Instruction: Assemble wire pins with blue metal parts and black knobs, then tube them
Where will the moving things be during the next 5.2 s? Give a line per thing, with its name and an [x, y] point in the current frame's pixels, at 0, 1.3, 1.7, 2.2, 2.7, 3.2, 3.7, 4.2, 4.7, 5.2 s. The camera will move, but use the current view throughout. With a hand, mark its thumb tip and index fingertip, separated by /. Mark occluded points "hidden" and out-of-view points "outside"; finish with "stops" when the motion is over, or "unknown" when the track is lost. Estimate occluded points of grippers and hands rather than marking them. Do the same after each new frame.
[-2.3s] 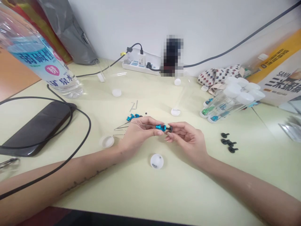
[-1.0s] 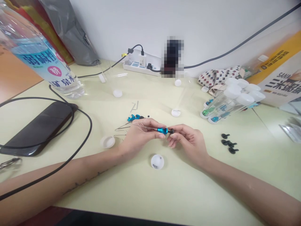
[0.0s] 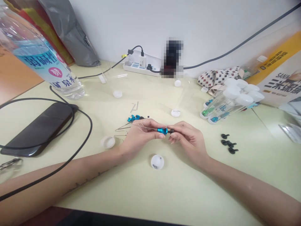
right hand: [174, 133]/[167, 128] [174, 133]/[172, 126] [174, 133]/[174, 132] [172, 136]/[170, 130] [172, 136]/[170, 131] [172, 136]/[169, 133] [172, 136]/[169, 134] [172, 135]/[169, 134] [172, 134]/[168, 136] [173, 133]/[168, 137]

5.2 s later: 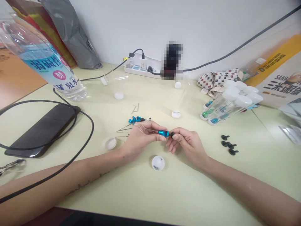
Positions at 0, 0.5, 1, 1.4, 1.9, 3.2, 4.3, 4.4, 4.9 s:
right hand: [173, 135]/[168, 138] [173, 134]/[168, 140] [173, 132]/[168, 141] [173, 134]/[170, 126] [172, 139]/[172, 134] [172, 139]/[171, 138] [172, 138]/[170, 140] stops

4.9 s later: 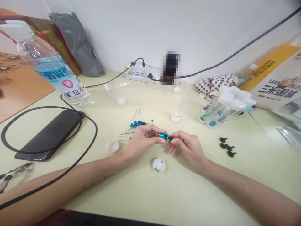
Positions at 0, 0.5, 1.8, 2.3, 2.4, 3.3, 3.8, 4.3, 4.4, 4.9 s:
right hand: [172, 140]/[169, 143] [171, 142]/[171, 136] [172, 141]/[170, 141] [172, 141]/[170, 142] [172, 141]/[170, 142] [172, 141]/[169, 144] [170, 140]/[168, 132] [171, 141]/[172, 138] stops

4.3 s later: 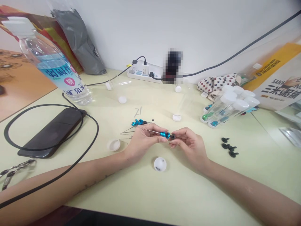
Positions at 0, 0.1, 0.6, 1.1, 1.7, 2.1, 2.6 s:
left hand: [168, 140]/[167, 132] [168, 141]/[167, 133] [168, 141]/[167, 133] [169, 140]/[167, 134] [168, 139]/[167, 133] [166, 134]/[164, 129] [167, 138]/[166, 132]
right hand: [173, 140]/[174, 137] [173, 141]/[174, 138] [173, 140]/[173, 138] [173, 140]/[173, 140] [172, 138]/[170, 141] [170, 140]/[170, 132] [172, 140]/[172, 139]

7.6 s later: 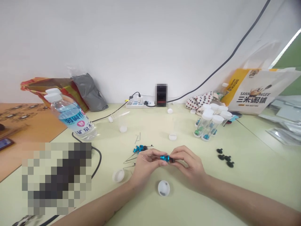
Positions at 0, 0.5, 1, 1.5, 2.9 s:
left hand: [169, 163]/[167, 156] [170, 169]/[168, 161] stops
right hand: [176, 162]/[172, 159] [177, 165]/[174, 161] [177, 165]/[174, 161] [177, 168]/[175, 163] [177, 167]/[176, 164]

